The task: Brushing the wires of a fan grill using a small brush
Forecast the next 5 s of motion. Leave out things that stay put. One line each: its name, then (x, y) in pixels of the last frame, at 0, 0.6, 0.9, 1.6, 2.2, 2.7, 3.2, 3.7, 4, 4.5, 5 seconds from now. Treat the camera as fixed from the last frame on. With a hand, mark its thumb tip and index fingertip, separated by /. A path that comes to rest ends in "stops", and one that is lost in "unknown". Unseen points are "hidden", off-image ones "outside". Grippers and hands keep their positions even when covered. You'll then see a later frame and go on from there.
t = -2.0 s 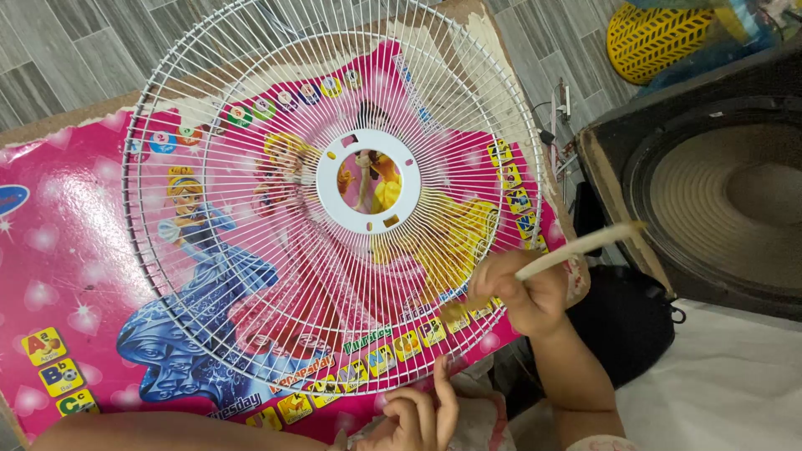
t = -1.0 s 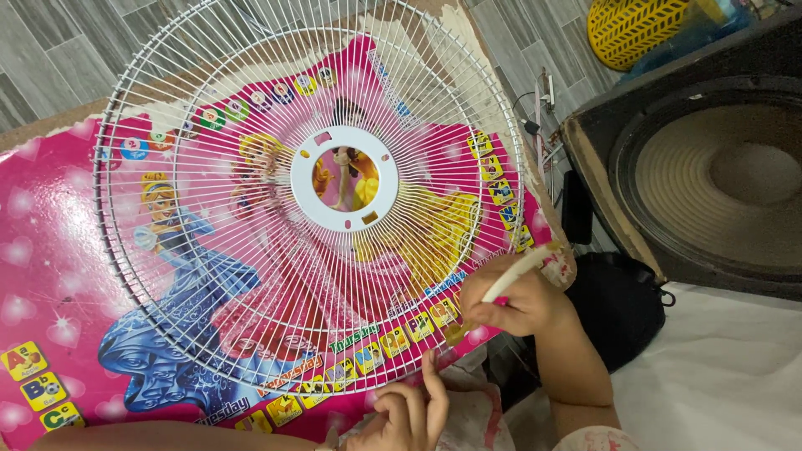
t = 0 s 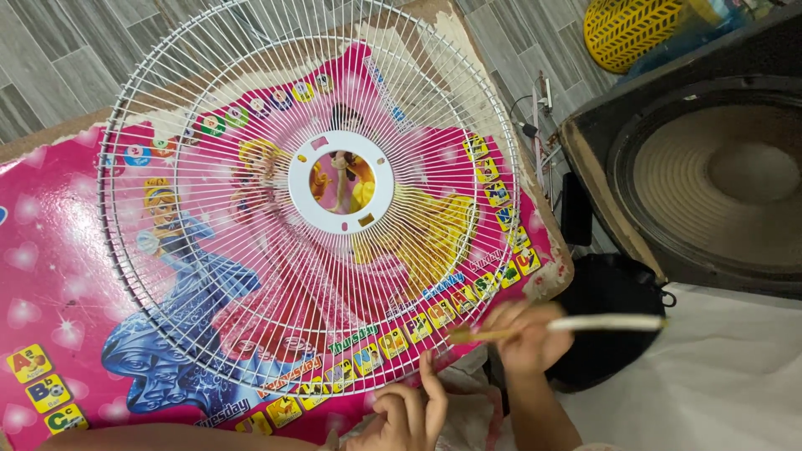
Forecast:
small brush with long cream handle: (556, 324) (554, 275) (537, 258) (536, 284) (541, 286) (542, 288) (553, 285) (554, 284) (557, 282) (533, 307) (529, 278)
left hand: (395, 369)/(412, 357) (407, 373)/(415, 363) (404, 371)/(421, 359) (418, 374)/(422, 367) (421, 376)/(422, 368) (420, 375)/(420, 370) (411, 368)/(423, 370) (415, 370)/(420, 368) (417, 372)/(416, 370) (417, 376)/(422, 370) (413, 374)/(422, 368)
right hand: (533, 328)/(521, 325) (517, 284)/(502, 280) (506, 274)/(492, 271) (500, 300)/(497, 305) (508, 296)/(503, 303) (509, 303)/(503, 306) (527, 301)/(513, 304) (529, 300)/(514, 304) (534, 295)/(519, 303) (502, 304)/(493, 302) (495, 282)/(484, 286)

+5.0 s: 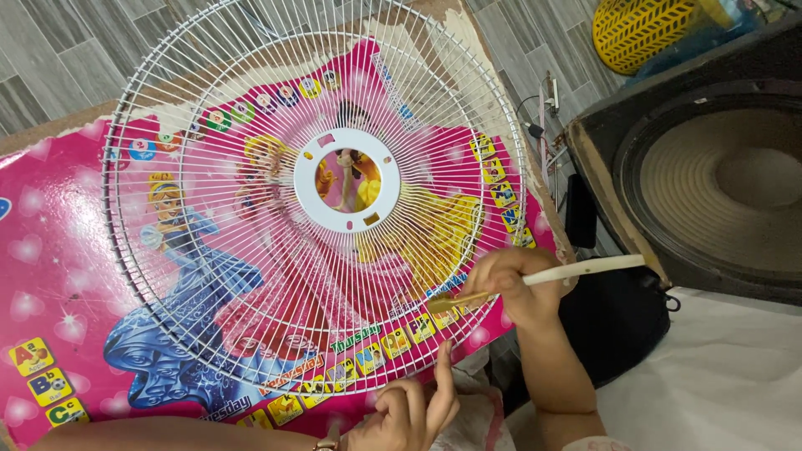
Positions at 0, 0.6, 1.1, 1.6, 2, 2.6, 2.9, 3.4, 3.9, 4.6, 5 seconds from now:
small brush with long cream handle: (535, 279) (521, 262) (560, 279) (558, 322) (587, 298) (525, 251) (515, 261) (524, 270) (548, 297) (553, 332) (567, 310)
left hand: (417, 375)/(426, 368) (413, 377)/(427, 370) (400, 373)/(425, 369) (408, 368)/(435, 343) (410, 368)/(430, 359) (399, 372)/(428, 337) (402, 372)/(420, 343) (402, 371)/(410, 347) (401, 375)/(425, 342) (402, 375)/(427, 341) (398, 376)/(420, 343)
right hand: (501, 283)/(490, 287) (471, 287)/(494, 288) (515, 287)/(513, 296) (499, 319)/(522, 330) (568, 307)/(537, 296) (507, 282)/(484, 287) (461, 287)/(481, 293) (467, 289)/(489, 298) (494, 299)/(503, 312) (517, 325)/(506, 339) (545, 302)/(534, 320)

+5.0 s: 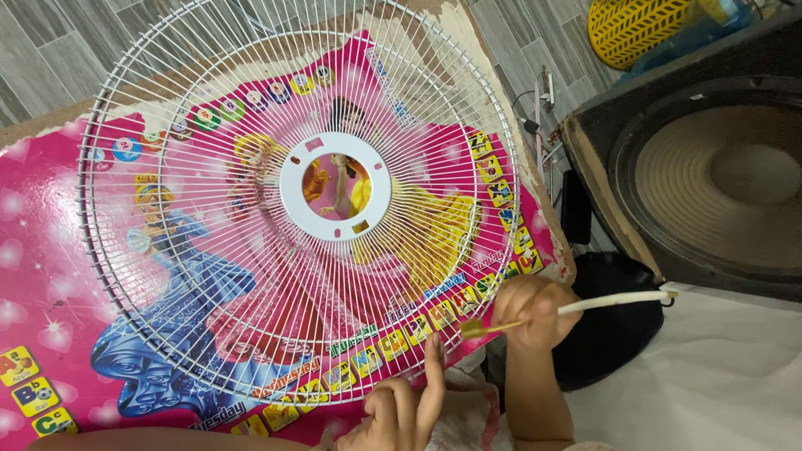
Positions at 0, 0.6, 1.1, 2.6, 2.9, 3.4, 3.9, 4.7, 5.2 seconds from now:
small brush with long cream handle: (564, 309) (546, 287) (544, 296) (478, 263) (481, 264) (485, 269) (501, 292) (560, 310) (577, 300)
left hand: (394, 376)/(416, 342) (397, 374)/(422, 340) (390, 371)/(417, 339) (400, 366)/(415, 344) (412, 369)/(414, 350) (406, 372)/(420, 349) (397, 368)/(412, 352) (410, 372)/(410, 365) (401, 371)/(412, 359)
right hand: (542, 301)/(531, 318) (507, 294)/(506, 303) (498, 303)/(506, 319) (434, 301)/(469, 296) (434, 302)/(466, 294) (447, 306)/(483, 298) (457, 325)/(482, 318) (545, 300)/(527, 320) (561, 282)/(544, 305)

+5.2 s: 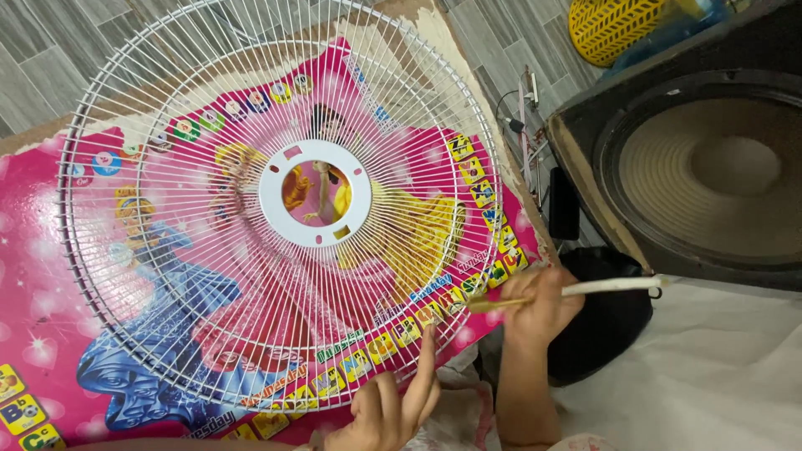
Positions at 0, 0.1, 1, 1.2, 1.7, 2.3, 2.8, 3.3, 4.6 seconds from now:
small brush with long cream handle: (568, 291) (538, 310) (504, 262) (505, 254) (500, 245) (494, 246) (501, 264) (536, 254) (511, 264)
left hand: (394, 368)/(405, 355) (416, 368)/(399, 361) (387, 369)/(407, 340) (385, 373)/(405, 341) (384, 375)/(404, 342) (377, 376)/(397, 343) (371, 371)/(390, 344) (392, 364)/(405, 349) (394, 368)/(405, 352)
right hand: (550, 274)/(535, 298) (504, 305)/(499, 330) (451, 283)/(477, 292) (456, 268)/(463, 279) (450, 268)/(458, 278) (444, 263)/(454, 278) (451, 285)/(458, 296) (502, 280)/(491, 278) (457, 303)/(474, 299)

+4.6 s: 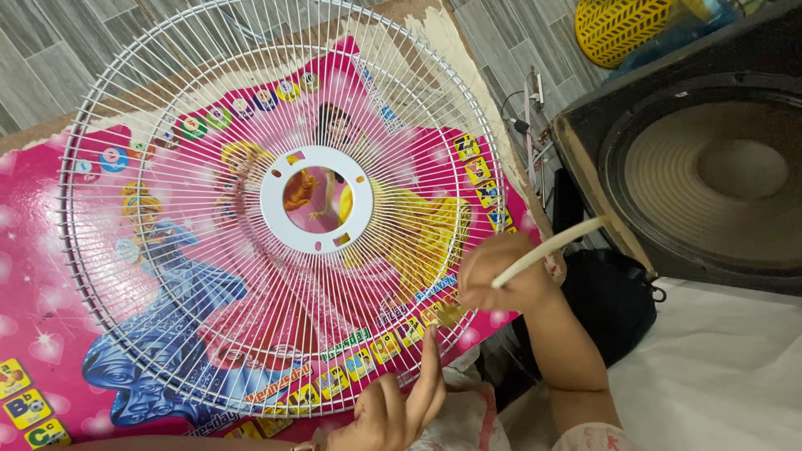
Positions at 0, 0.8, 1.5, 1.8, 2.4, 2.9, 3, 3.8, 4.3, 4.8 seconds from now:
white wire fan grill: (316, 199) (310, 202) (304, 209) stops
small brush with long cream handle: (516, 268) (540, 320) (497, 258) (507, 261) (516, 269) (521, 276) (519, 282) (508, 271) (532, 328) (539, 318)
left hand: (399, 370)/(410, 354) (395, 366)/(418, 343) (381, 370)/(409, 343) (384, 372)/(408, 342) (388, 374)/(415, 342) (390, 372)/(416, 341) (389, 372)/(417, 342) (385, 375)/(402, 355) stops
right hand: (462, 306)/(479, 302) (502, 315)/(502, 317) (444, 283)/(458, 288) (452, 284)/(471, 293) (462, 288)/(475, 301) (473, 292)/(477, 301) (474, 294)/(480, 309) (463, 289)/(467, 293) (501, 332)/(486, 340) (516, 314)/(500, 325)

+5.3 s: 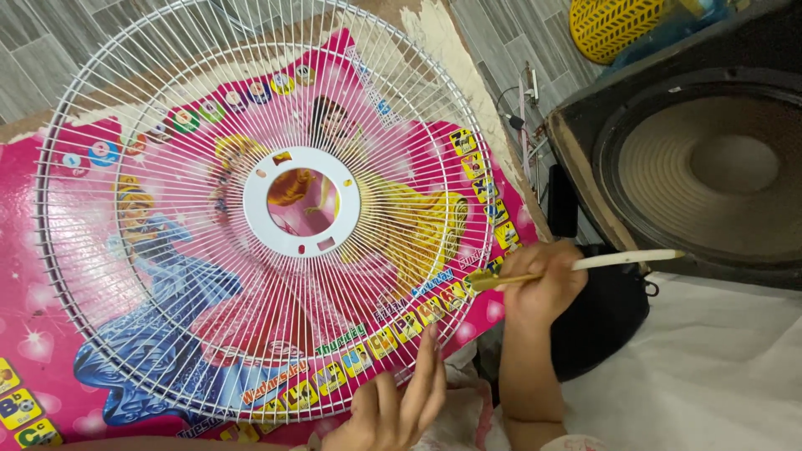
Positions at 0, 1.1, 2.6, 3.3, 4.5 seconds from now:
small brush with long cream handle: (575, 266) (521, 255) (525, 274) (546, 251) (534, 257)
left hand: (399, 365)/(420, 344) (404, 360)/(423, 342) (408, 358)/(425, 336) (407, 363)/(411, 353) (409, 362)/(412, 362)
right hand: (563, 260)/(543, 270) (474, 275)/(476, 281) (479, 288)/(495, 300) (539, 264)/(512, 257) (497, 267)/(498, 290)

